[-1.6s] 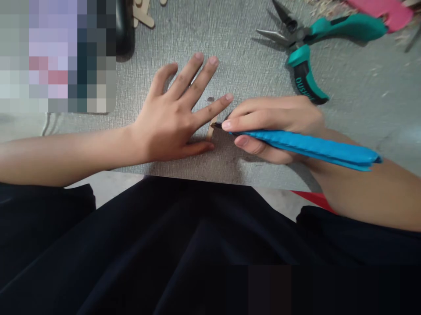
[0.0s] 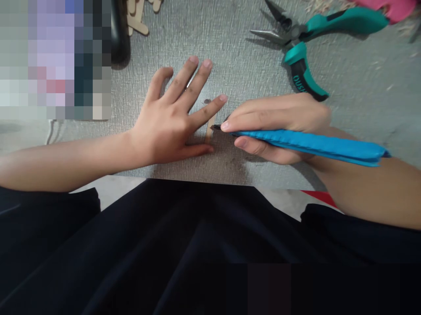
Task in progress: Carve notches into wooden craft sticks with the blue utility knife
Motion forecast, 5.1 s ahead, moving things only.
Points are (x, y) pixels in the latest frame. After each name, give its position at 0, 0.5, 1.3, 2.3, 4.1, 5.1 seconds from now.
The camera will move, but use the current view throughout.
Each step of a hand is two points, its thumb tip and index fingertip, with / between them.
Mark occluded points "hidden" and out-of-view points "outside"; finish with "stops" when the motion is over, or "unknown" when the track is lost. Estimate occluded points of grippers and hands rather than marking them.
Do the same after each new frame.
blue utility knife: (306, 144) (304, 146) (278, 163) (269, 170) hidden (298, 145)
wooden craft stick: (210, 126) (215, 128) (214, 130) (214, 129) (216, 118) (213, 123)
left hand: (200, 145)/(229, 99) (202, 153)/(216, 114) (210, 157)/(219, 118) (203, 155)/(220, 123) (207, 151)/(209, 143) (200, 139)/(223, 103)
right hand: (231, 142)/(216, 139) (227, 145)/(216, 139) (216, 155)/(217, 139) (220, 144)/(216, 142) unknown

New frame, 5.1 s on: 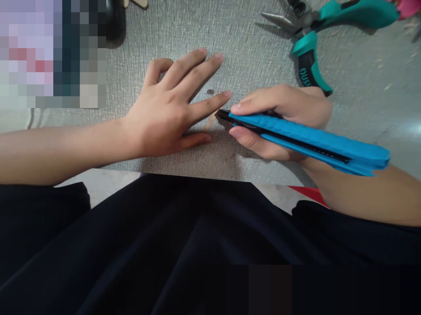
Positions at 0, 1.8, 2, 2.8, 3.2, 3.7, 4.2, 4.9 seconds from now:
blue utility knife: (304, 140) (306, 142) (306, 143) (309, 143) (311, 143) (327, 131) (317, 135) (313, 128)
wooden craft stick: (213, 116) (213, 119) (212, 118) (212, 118) (209, 112) (209, 110) (218, 103) (219, 106)
left hand: (199, 132)/(225, 95) (198, 134)/(229, 97) (201, 136)/(226, 98) (199, 135)/(227, 96) (203, 142)/(219, 74) (197, 151)/(208, 124) (194, 152)/(226, 126) (201, 153)/(217, 130)
right hand: (233, 128)/(226, 119) (229, 134)/(229, 129) (229, 132)/(231, 123) unknown

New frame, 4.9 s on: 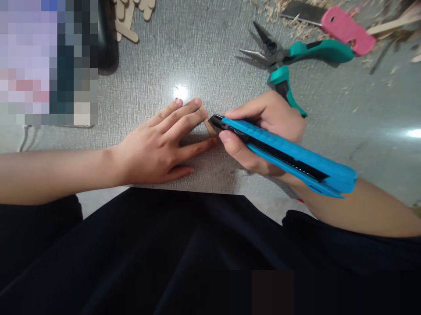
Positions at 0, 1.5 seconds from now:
blue utility knife: (286, 154) (251, 190)
wooden craft stick: (208, 124) (197, 145)
left hand: (193, 167)/(207, 146) (184, 131)/(181, 135)
right hand: (218, 137)/(224, 126) (200, 173)/(201, 164)

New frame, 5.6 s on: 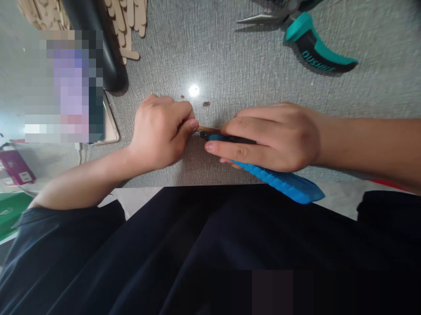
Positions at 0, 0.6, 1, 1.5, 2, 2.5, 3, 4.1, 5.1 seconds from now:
blue utility knife: hidden (272, 174) (273, 175) (273, 174) (260, 177) (258, 174) (257, 173) (257, 173) (262, 174)

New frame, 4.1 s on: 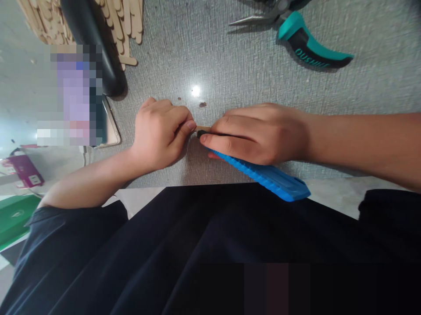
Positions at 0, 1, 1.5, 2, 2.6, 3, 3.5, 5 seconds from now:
blue utility knife: (255, 171) (260, 172) (269, 171) (271, 170) (263, 172) (268, 166) (270, 173) (266, 176)
wooden craft stick: (206, 129) (206, 128) (206, 128) (206, 128) (205, 129) (206, 118) (198, 134) (209, 130)
left hand: (193, 122)/(182, 132) (193, 122)/(182, 132) (194, 122)/(180, 134) (193, 122)/(181, 132) (192, 122)/(183, 131) (188, 115)/(183, 127) (203, 135)/(188, 140) (193, 124)/(191, 132)
right hand: (212, 147)/(197, 141) (207, 144)/(206, 146) (214, 146)/(202, 145) (216, 143)/(208, 140) (212, 151)/(198, 141) (215, 151)/(207, 131) (216, 177)/(198, 156) (216, 153)/(222, 148)

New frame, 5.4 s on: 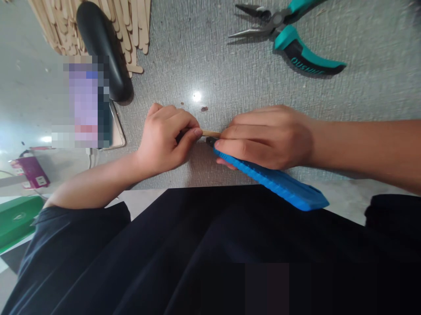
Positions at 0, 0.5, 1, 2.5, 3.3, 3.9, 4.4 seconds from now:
right hand: (217, 156)/(216, 150) (216, 154)/(209, 148) (218, 155)/(212, 147) (220, 154)/(210, 150) (218, 159)/(205, 153) (218, 159)/(209, 151) (218, 156)/(206, 154)

